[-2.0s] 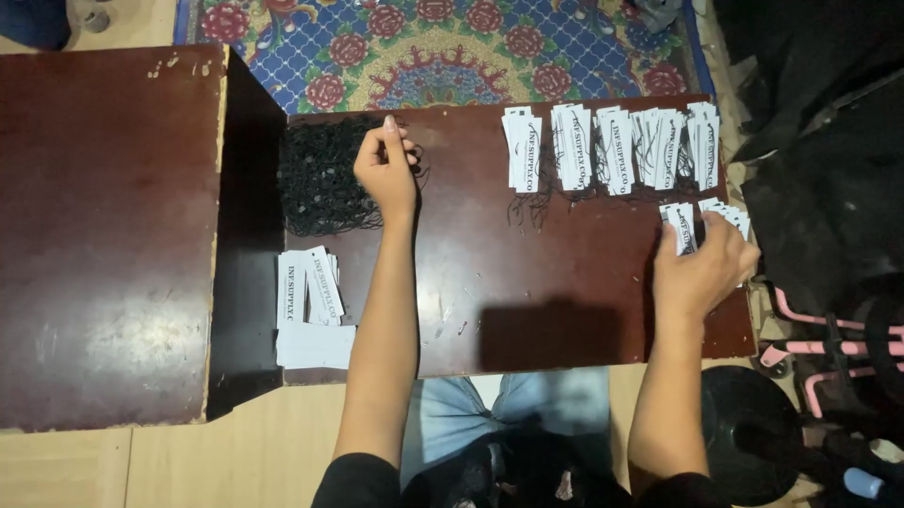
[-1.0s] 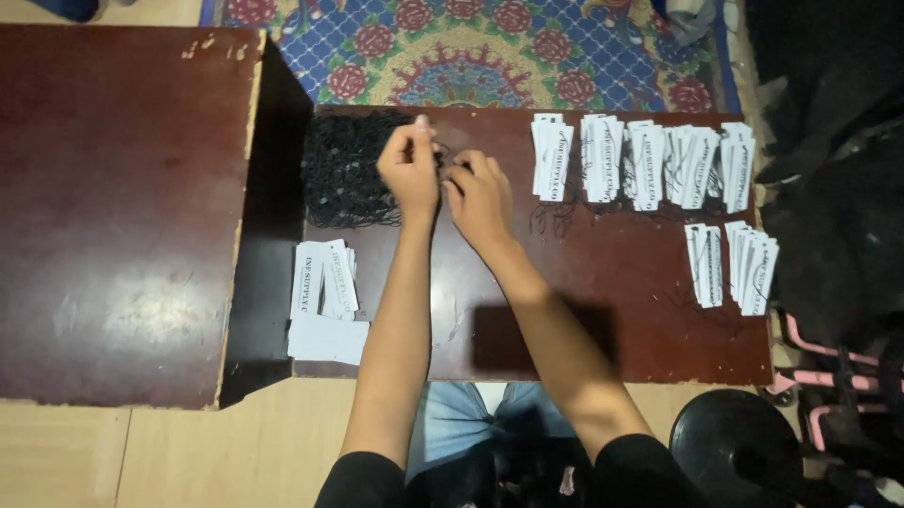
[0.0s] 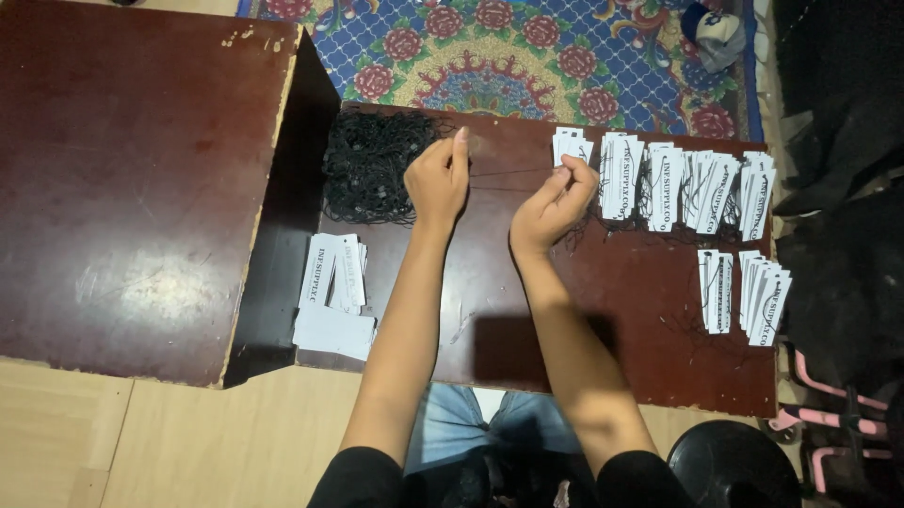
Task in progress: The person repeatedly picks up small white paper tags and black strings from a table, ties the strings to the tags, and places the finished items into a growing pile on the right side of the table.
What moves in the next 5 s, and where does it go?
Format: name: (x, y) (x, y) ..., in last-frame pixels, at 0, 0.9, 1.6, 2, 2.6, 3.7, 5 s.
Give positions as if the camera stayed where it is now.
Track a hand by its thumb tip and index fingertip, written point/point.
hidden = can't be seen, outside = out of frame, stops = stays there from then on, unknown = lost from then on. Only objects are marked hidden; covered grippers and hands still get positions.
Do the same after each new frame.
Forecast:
black string: (506, 178) (508, 181) (533, 173) (513, 164) stops
left hand: (466, 135)/(460, 167) (462, 133)/(466, 162) (488, 148)/(470, 180) (503, 161)/(510, 142) (505, 162)/(510, 157) stops
right hand: (567, 170)/(563, 159) (580, 167)/(576, 155) (600, 159)/(599, 148) (518, 155)/(519, 157) (515, 158)/(514, 159) (513, 161)/(510, 155) (469, 179)/(471, 178)

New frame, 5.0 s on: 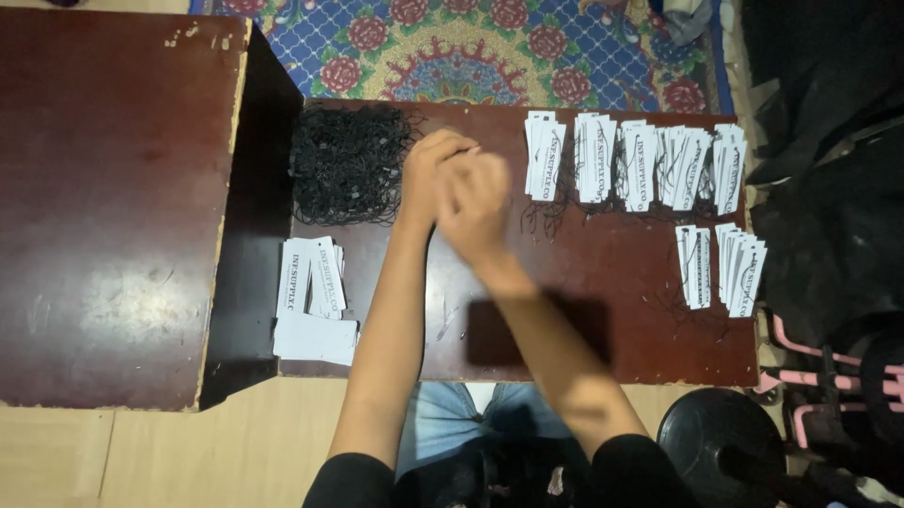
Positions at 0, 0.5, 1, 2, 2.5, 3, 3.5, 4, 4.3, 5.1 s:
white paper tag: (328, 275) (328, 275) (324, 273) (484, 178) (490, 175) (493, 167) (487, 166) (484, 176) (483, 178) (468, 162)
black string: (480, 155) (482, 182) (481, 182) (471, 155) (479, 153) (477, 155) (477, 154) (480, 151) (483, 152) (474, 156)
left hand: (473, 150)/(478, 147) (478, 151)/(478, 151) (473, 148)/(476, 147) (477, 149)/(481, 141) (484, 150)/(490, 143) (481, 151)/(489, 149) (480, 151)/(487, 149) (478, 150)/(487, 151) (482, 150)/(488, 154) (462, 135)/(466, 141)
right hand: (441, 170)/(443, 170) (334, 281)/(318, 243) (330, 252)/(320, 234) (492, 158)/(497, 133) (497, 154)/(497, 128) (491, 153)/(490, 143) (497, 153)/(486, 144) (490, 154)/(488, 152) (494, 155)/(494, 157) (492, 165)/(486, 165)

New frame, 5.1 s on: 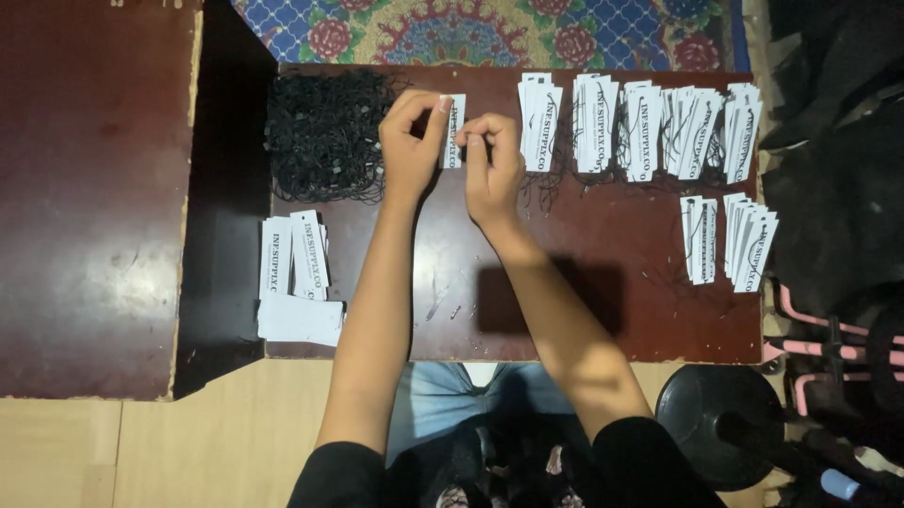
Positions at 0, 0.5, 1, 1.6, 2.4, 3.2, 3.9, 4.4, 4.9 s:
white paper tag: (452, 131) (436, 116) (426, 109) (447, 117) (571, 176) (707, 237) (696, 234) stops
black string: (458, 124) (466, 124) (447, 127) (454, 117) (567, 193) (708, 248) (699, 244) (690, 240) (690, 240)
left hand: (444, 100)/(450, 107) (415, 91)/(424, 90) (399, 89)/(401, 80) (430, 93)/(431, 92) (418, 91)/(439, 101) (428, 91)/(445, 102) (420, 88)/(437, 104) (363, 90)/(393, 111) (400, 88)/(415, 117)
right hand: (477, 134)/(470, 134) (506, 121)/(500, 122) (475, 147)/(473, 152) (464, 132)/(468, 145) (566, 199)/(577, 179) (693, 253)/(707, 250) (660, 220)/(686, 226) (427, 174)/(443, 161) (431, 152)/(438, 154)

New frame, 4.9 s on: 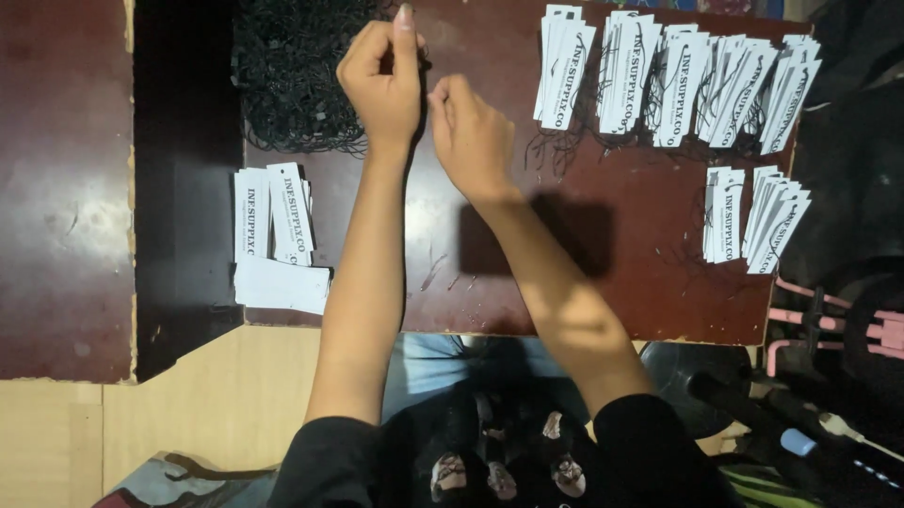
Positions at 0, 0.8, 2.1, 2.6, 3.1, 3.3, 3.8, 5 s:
white paper tag: (291, 210) (291, 210) (291, 210) (291, 210) (291, 210) (291, 210) (293, 219) (463, 99)
black string: (428, 96) (468, 86) (500, 69) (490, 65) (482, 71) (504, 104) (508, 115) (463, 68)
left hand: (403, 17)/(419, 56) (415, 28)/(401, 82) (475, 54)/(482, 44) (486, 64)/(492, 61) (475, 50)/(481, 56) (485, 59)/(485, 59) (479, 60)/(485, 66) (478, 57)/(478, 51)
right hand: (435, 99)/(442, 102) (523, 79)/(531, 75) (516, 67)/(508, 56) (491, 71)/(495, 70) (487, 78)/(491, 67) (372, 143)/(371, 133) (298, 225)/(296, 178) (474, 80)/(493, 50)

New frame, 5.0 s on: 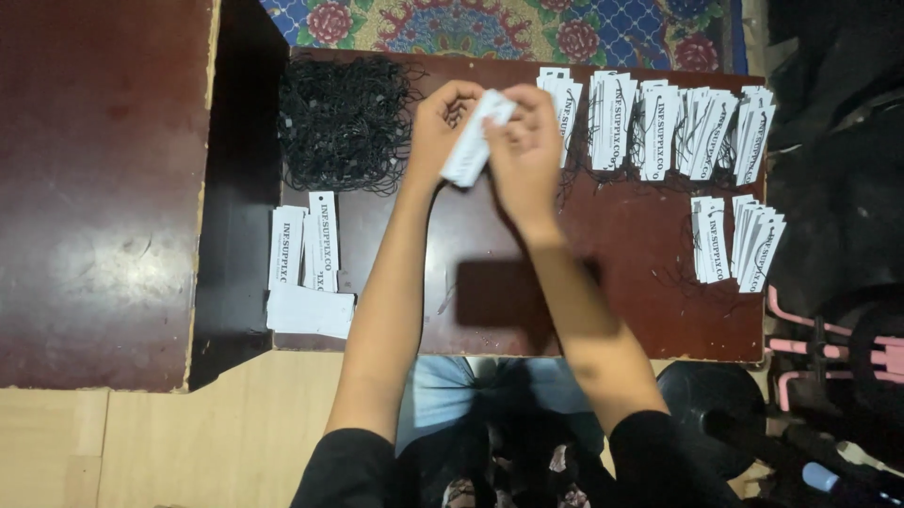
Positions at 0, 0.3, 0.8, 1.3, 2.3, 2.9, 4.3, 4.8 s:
white paper tag: (476, 138) (504, 143) (505, 143) (510, 139) (514, 140) (511, 143) (488, 125) (491, 126)
black string: (473, 116) (487, 119) stops
left hand: (486, 106)/(486, 101) (485, 103)/(490, 103) (493, 114)/(494, 90) (494, 115)/(499, 78) (492, 117)/(489, 65) (491, 119)/(490, 66) (465, 94)/(455, 75) (465, 94)/(454, 75)
right hand: (485, 123)/(501, 99) (508, 122)/(511, 90) (510, 121)/(513, 108) (509, 121)/(505, 106) (506, 119)/(505, 109) (504, 123)/(500, 113) (509, 151)/(503, 158) (479, 141)/(499, 140)

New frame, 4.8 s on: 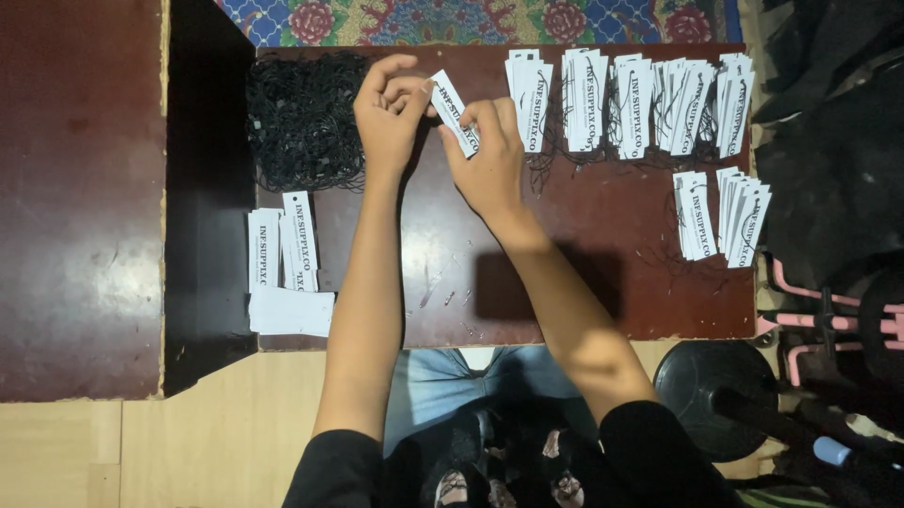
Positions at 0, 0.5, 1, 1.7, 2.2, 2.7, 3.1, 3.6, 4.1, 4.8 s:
white paper tag: (455, 113) (451, 110) (441, 101) (463, 84) (697, 192) (649, 216) (637, 217) stops
black string: (452, 110) (448, 107) (441, 105) (466, 97) (697, 217) (652, 227) (640, 225) stops
black string: hidden hidden hidden hidden hidden hidden hidden hidden (398, 112) (441, 112)
left hand: (428, 82)/(415, 64) (417, 83)/(411, 66) (406, 77)/(400, 64) (397, 68)/(405, 62) (446, 83)/(450, 90) (453, 85)/(455, 97) (451, 85)/(453, 98) (399, 71)/(410, 73) (337, 68)/(351, 65) (434, 81)/(443, 106)
right hand: (446, 129)/(465, 127) (449, 134)/(462, 124) (451, 131)/(455, 116) (474, 123)/(479, 107) (683, 222)/(690, 217) (643, 240)/(649, 238) (630, 242)/(641, 235) (522, 193)/(527, 180) (413, 140)/(407, 118) (456, 111)/(451, 112)

